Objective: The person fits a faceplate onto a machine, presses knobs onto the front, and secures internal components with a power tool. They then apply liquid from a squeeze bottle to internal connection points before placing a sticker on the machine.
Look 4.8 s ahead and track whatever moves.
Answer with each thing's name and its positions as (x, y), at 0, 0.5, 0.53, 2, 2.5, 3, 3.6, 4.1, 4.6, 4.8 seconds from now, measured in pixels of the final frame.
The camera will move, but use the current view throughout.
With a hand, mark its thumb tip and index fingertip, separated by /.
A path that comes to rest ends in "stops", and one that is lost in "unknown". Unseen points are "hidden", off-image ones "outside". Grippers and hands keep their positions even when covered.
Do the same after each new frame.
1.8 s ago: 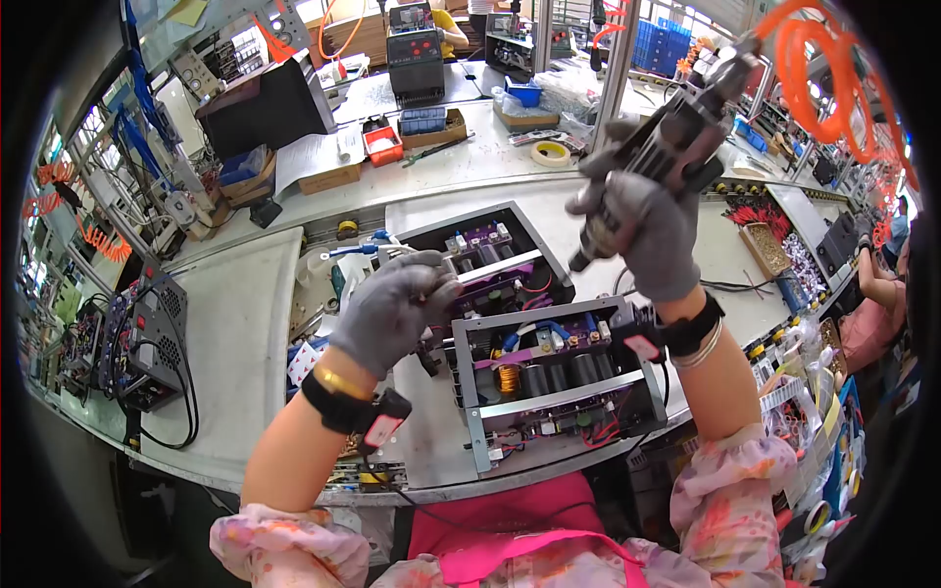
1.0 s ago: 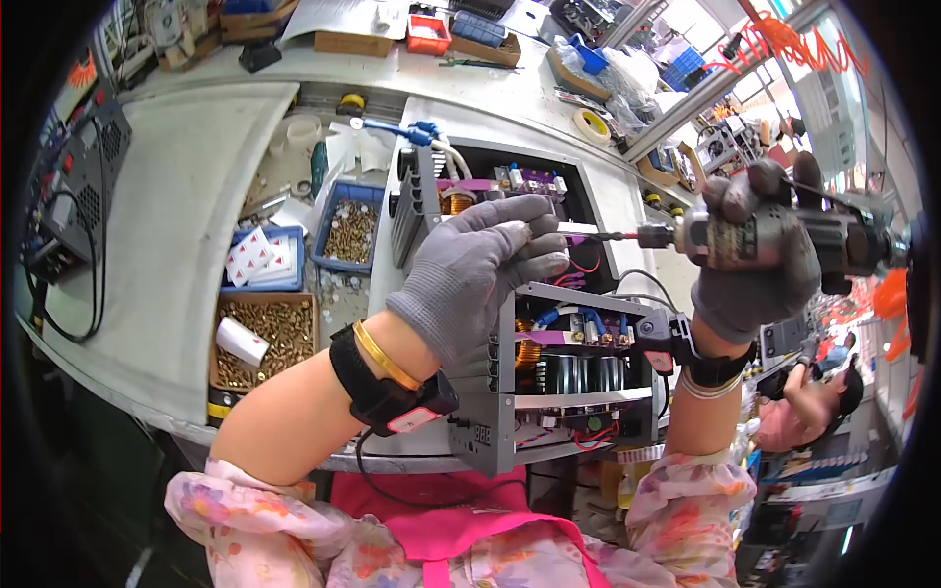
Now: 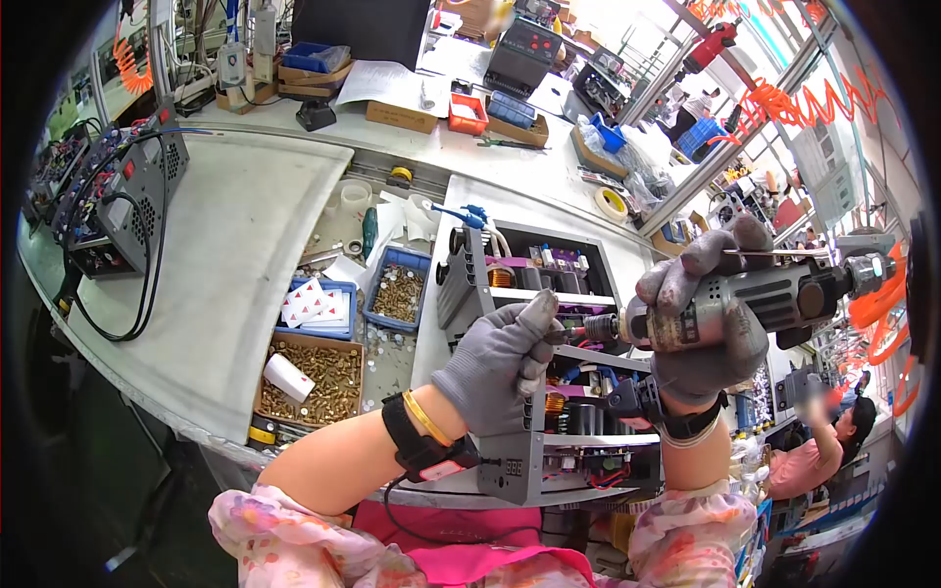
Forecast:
gray pneumatic screwdriver: (735, 309) (742, 284) (741, 281) (720, 238) (684, 227) (652, 192) (653, 191) (658, 184) (702, 212) (703, 218)
left hand: (542, 297)/(559, 328) (536, 268)/(555, 300) (537, 269)/(555, 303) (575, 273)/(572, 267) (567, 266)/(572, 258) (567, 256)/(556, 241) (556, 242)/(549, 242) (557, 202)/(558, 204) (563, 206)/(563, 232) (572, 211)/(568, 241)
right hand: (741, 310)/(743, 204) (754, 284)/(751, 196) (753, 280)/(749, 194) (714, 231)/(710, 201) (683, 212)/(675, 199) (633, 188)/(638, 169) (627, 195)/(631, 179) (635, 186)/(639, 173) (693, 200)/(698, 167) (696, 207)/(696, 170)

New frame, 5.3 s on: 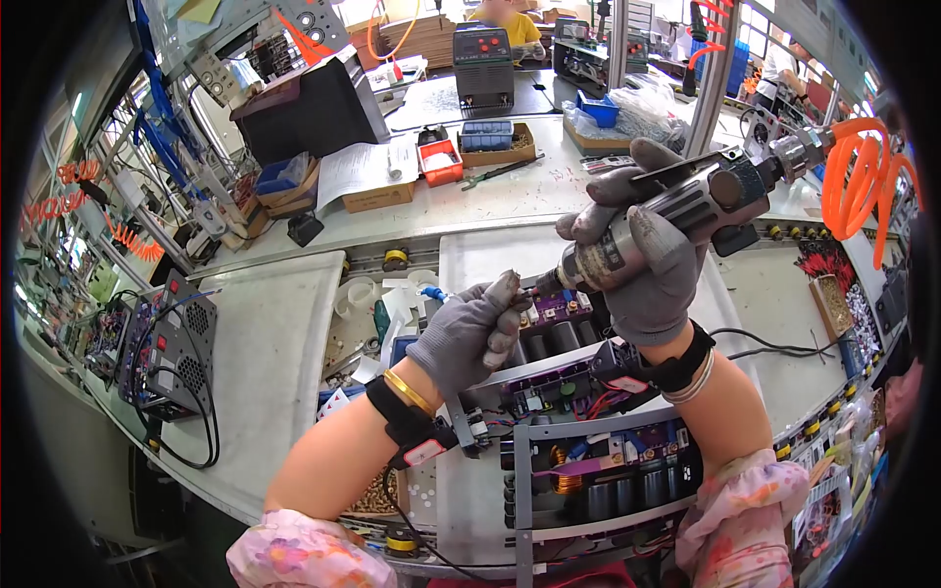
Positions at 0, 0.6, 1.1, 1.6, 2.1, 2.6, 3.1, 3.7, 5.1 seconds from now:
gray pneumatic screwdriver: (673, 220) (695, 221) (711, 225) (713, 218) (664, 246) (613, 216) (609, 199) (583, 190) (880, 436)
left hand: (503, 266)/(523, 303) (505, 303)/(495, 288) (428, 278)/(406, 290) (523, 294)/(522, 294) (525, 297)/(525, 300) (514, 317)/(505, 310) (515, 316)/(517, 308) (514, 295)/(518, 284) outside
right hand: (645, 218)/(632, 145) (677, 215)/(675, 138) (694, 216)/(693, 137) (676, 211)/(693, 142) (600, 251)/(621, 176) (554, 252)/(552, 187) (576, 218)/(571, 171) (547, 209)/(549, 184) (871, 421)/(845, 416)

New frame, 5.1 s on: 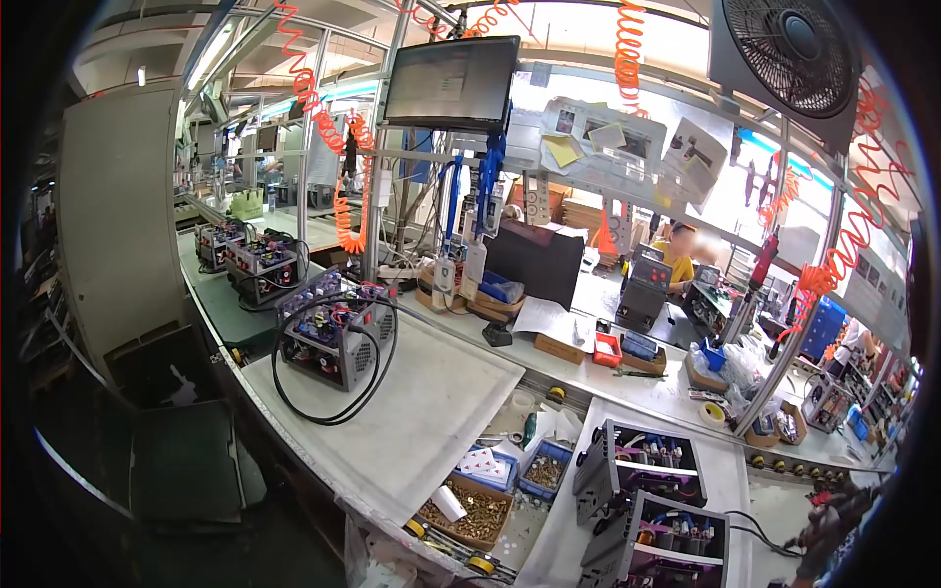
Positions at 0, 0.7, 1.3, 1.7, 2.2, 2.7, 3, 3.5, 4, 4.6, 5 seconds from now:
gray pneumatic screwdriver: (835, 517) hidden hidden hidden hidden outside outside outside hidden hidden hidden
red squeeze bottle: hidden hidden hidden hidden hidden hidden hidden hidden (807, 482) (664, 418) (677, 415)
left hand: outside outside outside outside outside outside outside/(586, 583) (567, 585)/(569, 567) (590, 573)/(588, 553) (603, 518)/(595, 485) (606, 510)/(598, 486)
right hand: (825, 502)/(809, 506) (787, 533)/(782, 532) (783, 552)/(787, 546) unknown

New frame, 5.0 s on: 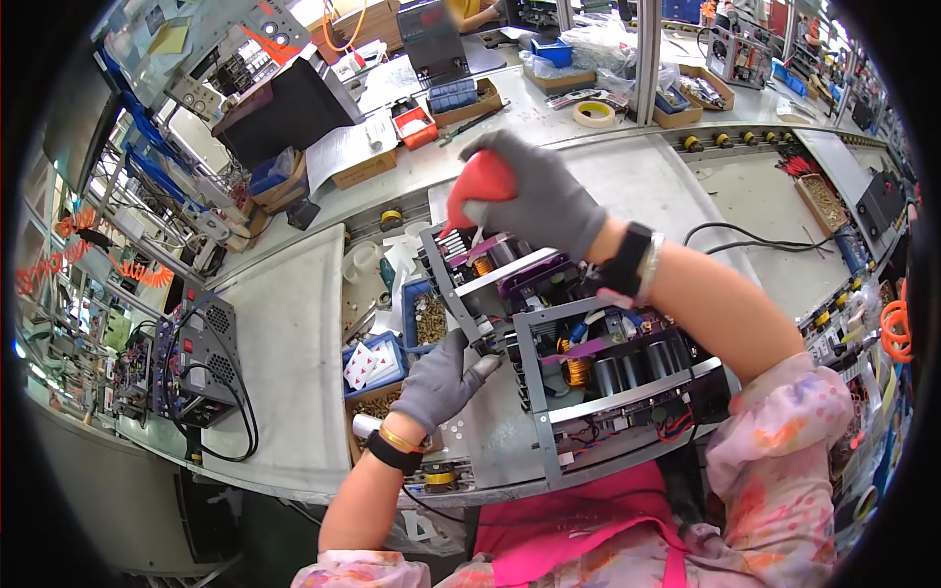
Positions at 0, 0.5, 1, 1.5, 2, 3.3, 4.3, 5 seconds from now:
open gray machine chassis: (500, 268) (528, 262) (527, 261) (521, 245) (504, 234) (502, 241) (488, 232) (481, 233)
red squeeze bottle: (479, 187) (678, 198) (665, 201) (685, 147) (557, 170) (508, 171) (519, 183) (520, 157)
left hand: (493, 364)/(467, 330) (494, 359)/(469, 324) (496, 360)/(474, 320) (466, 310)/(458, 293) (461, 280)/(456, 285) (465, 290)/(455, 278) (421, 238)/(438, 260) (412, 218)/(438, 244)
right hand: (472, 207)/(471, 154) (680, 198)/(676, 167) (665, 205)/(661, 171) (700, 136)/(691, 129) (554, 175)/(551, 138) (504, 179)/(496, 133) (512, 194)/(516, 142) (508, 172)/(514, 119)

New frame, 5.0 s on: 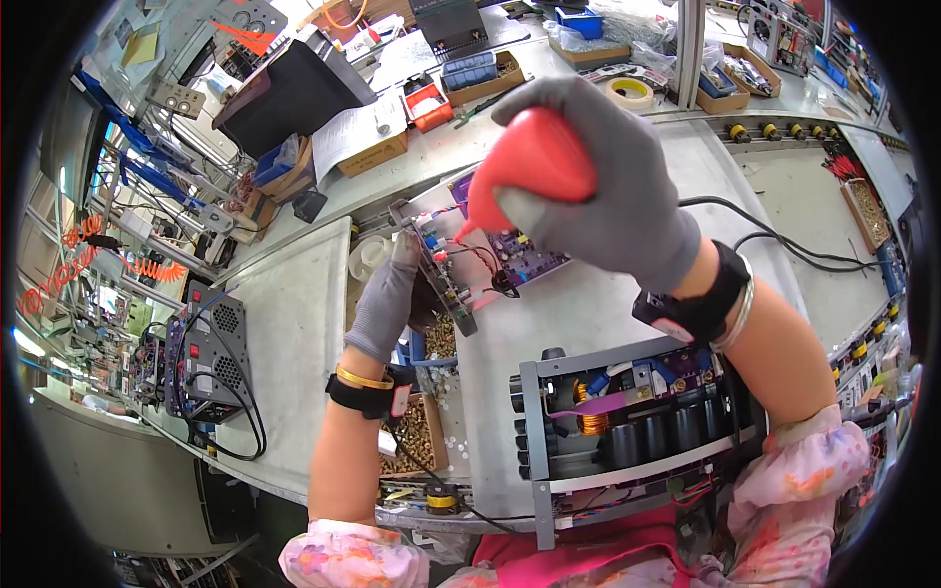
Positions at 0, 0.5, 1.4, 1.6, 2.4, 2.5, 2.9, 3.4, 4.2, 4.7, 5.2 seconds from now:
open gray machine chassis: (493, 243) (501, 242) (490, 208) (482, 195) (495, 192) stops
open gray machine chassis: (629, 438) (629, 438) (629, 438) (629, 438) (630, 436) (633, 433) (638, 435) (642, 433) (646, 432) (633, 420) (629, 418)
red squeeze bottle: (529, 169) (496, 182) (601, 107) (625, 131) (548, 251) (552, 237) (801, 246) (636, 521) (812, 506) (805, 497) (801, 504)
left hand: (401, 235)/(439, 259) (411, 221)/(463, 239) (383, 172)/(429, 199) (380, 191)/(433, 233) (509, 478)/(506, 464) (514, 474)/(509, 457) (519, 480)/(518, 461) (528, 500)/(526, 476) (527, 495)/(521, 473) (533, 501)/(508, 468) (529, 495)/(507, 465)
right hand: (508, 198)/(514, 116) (484, 200)/(482, 140) (603, 110)/(603, 50) (628, 135)/(614, 83) (548, 273)/(532, 233) (555, 259)/(538, 216) (822, 274)/(827, 150) (631, 528)/(657, 519) (820, 524)/(859, 463) (808, 504)/(842, 465) (800, 513)/(837, 474)

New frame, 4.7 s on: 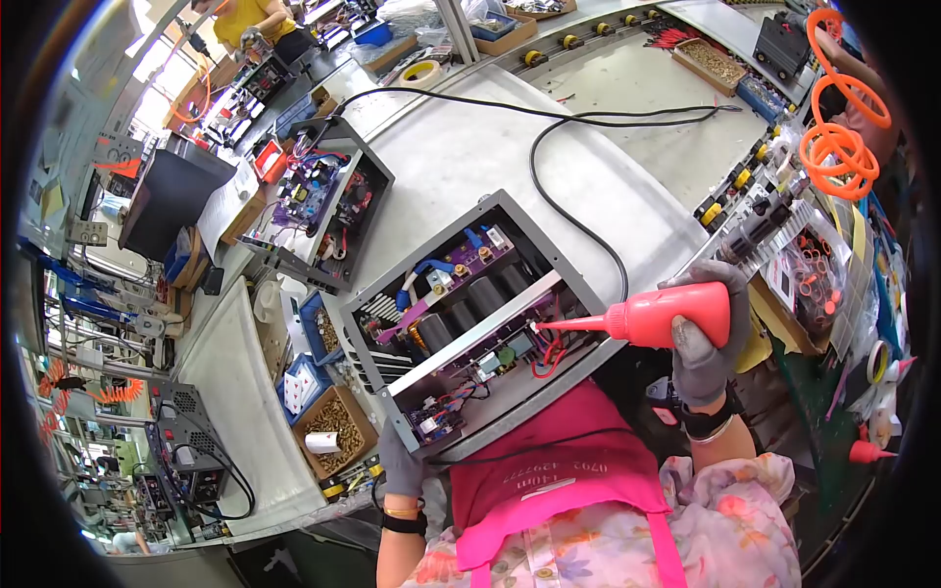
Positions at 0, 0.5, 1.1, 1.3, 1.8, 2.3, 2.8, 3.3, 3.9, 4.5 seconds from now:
open gray machine chassis: (473, 326) (474, 327) (464, 328) (459, 331) (451, 334) (443, 340) (440, 344) (416, 357) (393, 337) (434, 282)
red squeeze bottle: (666, 316) (661, 325) (581, 407) (557, 404) (565, 408) (557, 411) (574, 412) (497, 439) (523, 428) (478, 394)
left hand: (437, 433)/(409, 414) (433, 430)/(412, 413) (447, 431)/(413, 405) (425, 424)/(414, 404) (417, 423)/(410, 405) (414, 422)/(408, 406) (418, 432)/(412, 413) (427, 457)/(407, 411) (389, 418)/(395, 390) (359, 398)/(374, 363)
right hand: (675, 321)/(702, 265) (665, 333)/(697, 276) (580, 416)/(608, 368) (554, 414)/(571, 374) (566, 415)/(583, 375) (555, 412)/(570, 379) (573, 419)/(602, 367) (504, 448)/(505, 400) (519, 461)/(547, 427) (482, 422)/(475, 370)

